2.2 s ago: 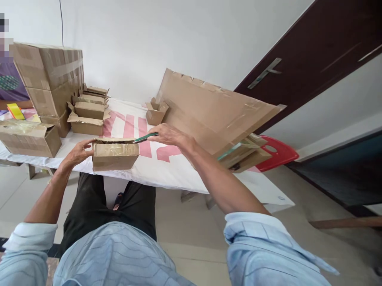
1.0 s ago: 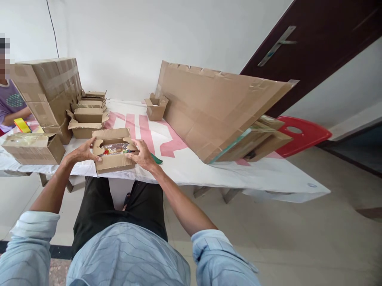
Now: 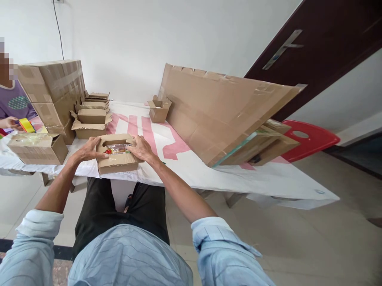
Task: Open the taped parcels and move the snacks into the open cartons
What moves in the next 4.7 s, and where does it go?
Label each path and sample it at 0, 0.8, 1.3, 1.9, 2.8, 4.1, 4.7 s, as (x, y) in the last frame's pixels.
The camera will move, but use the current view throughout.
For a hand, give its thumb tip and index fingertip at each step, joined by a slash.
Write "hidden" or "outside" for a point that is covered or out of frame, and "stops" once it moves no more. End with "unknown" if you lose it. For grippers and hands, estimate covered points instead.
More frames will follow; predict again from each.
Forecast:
small cardboard parcel box: (117, 154) (124, 158) (120, 154) (119, 153) hidden (117, 159) (117, 159)
red and white snack bag: (117, 149) (117, 149) (117, 149) (115, 150) (118, 132) (110, 127) (112, 123)
left hand: (108, 156)/(105, 141) (117, 156)/(110, 152) (115, 159)/(105, 144) (113, 162)/(103, 145) unknown
right hand: (127, 147)/(130, 135) (135, 153)/(135, 155) (125, 156)/(125, 149) (126, 147)/(126, 152) (131, 120)/(135, 127) (118, 130)/(120, 124) (118, 124)/(118, 121)

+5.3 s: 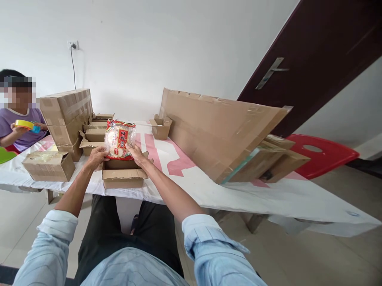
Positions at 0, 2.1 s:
red and white snack bag: (120, 140) (94, 140)
left hand: (113, 152)/(107, 150) (77, 142)/(77, 141)

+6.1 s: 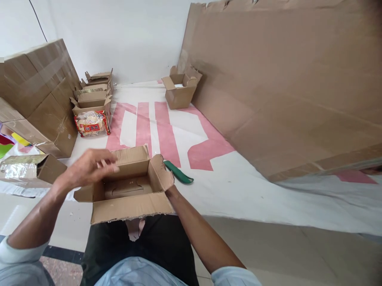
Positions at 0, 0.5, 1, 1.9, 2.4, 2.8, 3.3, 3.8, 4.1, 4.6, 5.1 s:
small cardboard parcel box: hidden (128, 186) (120, 170) (124, 173) (129, 171) (124, 170) (122, 172) (132, 175) (127, 179) (129, 178) (130, 176)
small blue and white label: hidden hidden hidden hidden (99, 177) (99, 177) (99, 177) (99, 177) (99, 177) (105, 175) (106, 174)
left hand: (117, 165)/(115, 165) (124, 207)/(118, 209) (105, 188)/(105, 188) (114, 191)/(116, 190) (154, 195)/(153, 202) (152, 191)/(149, 200) (161, 190)/(159, 196) (99, 177)/(100, 177) (116, 182)/(112, 173) (116, 175)/(115, 172) (115, 174)/(118, 163)

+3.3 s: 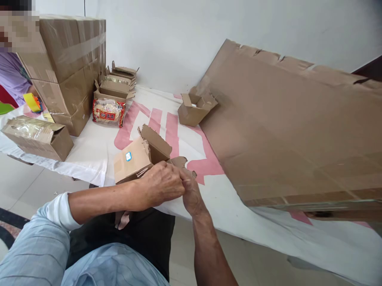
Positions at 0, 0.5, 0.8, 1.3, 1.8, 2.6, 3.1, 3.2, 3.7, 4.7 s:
small cardboard parcel box: (144, 157) (149, 163) (151, 164) (153, 163) (151, 163) (148, 164) (147, 164) stops
small blue and white label: (128, 156) (128, 156) (128, 156) (137, 153) (136, 153) (132, 155) (129, 159) (128, 159) (126, 161) (120, 159)
left hand: (170, 183)/(167, 188) (121, 156)/(119, 157) (136, 165)/(130, 157) (138, 159)/(134, 157) (135, 158)/(139, 149) (132, 161)/(132, 155) (130, 165)/(131, 158) (130, 166)/(130, 159) (128, 166)/(129, 158) (122, 160)/(115, 157)
right hand: (182, 177)/(163, 170) (162, 181)/(167, 191) (166, 184)/(168, 191) (167, 184)/(169, 192) (165, 183)/(170, 191) (159, 182)/(159, 186) (155, 183)/(158, 188) (155, 183)/(158, 188) (155, 184)/(158, 189) (154, 180)/(159, 186)

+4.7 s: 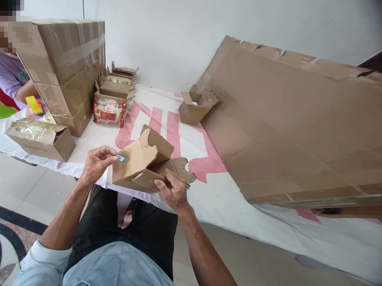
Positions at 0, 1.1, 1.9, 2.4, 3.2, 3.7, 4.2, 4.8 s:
small cardboard parcel box: (146, 163) (146, 142) stops
small blue and white label: (121, 158) (124, 167) (129, 169) (131, 169) (130, 172) (131, 173) (135, 174) (134, 174)
left hand: (123, 159)/(117, 157) (126, 166)/(120, 164) (129, 168)/(125, 173) (135, 172)/(130, 177) (133, 176)/(129, 179) (135, 177)/(131, 179) (140, 178)/(134, 182) (140, 177)/(133, 180)
right hand: (155, 178)/(160, 185) (125, 168)/(121, 170) (133, 170)/(126, 170) (135, 172)/(129, 169) (131, 176)/(129, 177) (129, 178)/(131, 178) (133, 176)/(136, 179) (134, 174)/(136, 179)

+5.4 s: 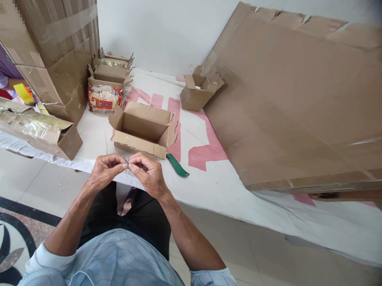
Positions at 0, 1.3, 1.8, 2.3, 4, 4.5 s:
small blue and white label: (128, 164) (130, 161) (141, 151) (140, 145) (133, 146) (114, 146)
scrap of clear tape: hidden (122, 165) (108, 162) (20, 102) hidden hidden
left hand: (132, 165)/(125, 168) (124, 165)/(121, 170) (108, 161)/(105, 166) (25, 105)/(21, 104) (28, 100)/(19, 92) (116, 154)/(118, 151)
right hand: (128, 165)/(129, 168) (132, 158)/(134, 162) (142, 149)/(144, 153) (142, 144)/(143, 148) (134, 143)/(136, 149) (117, 143)/(119, 150)

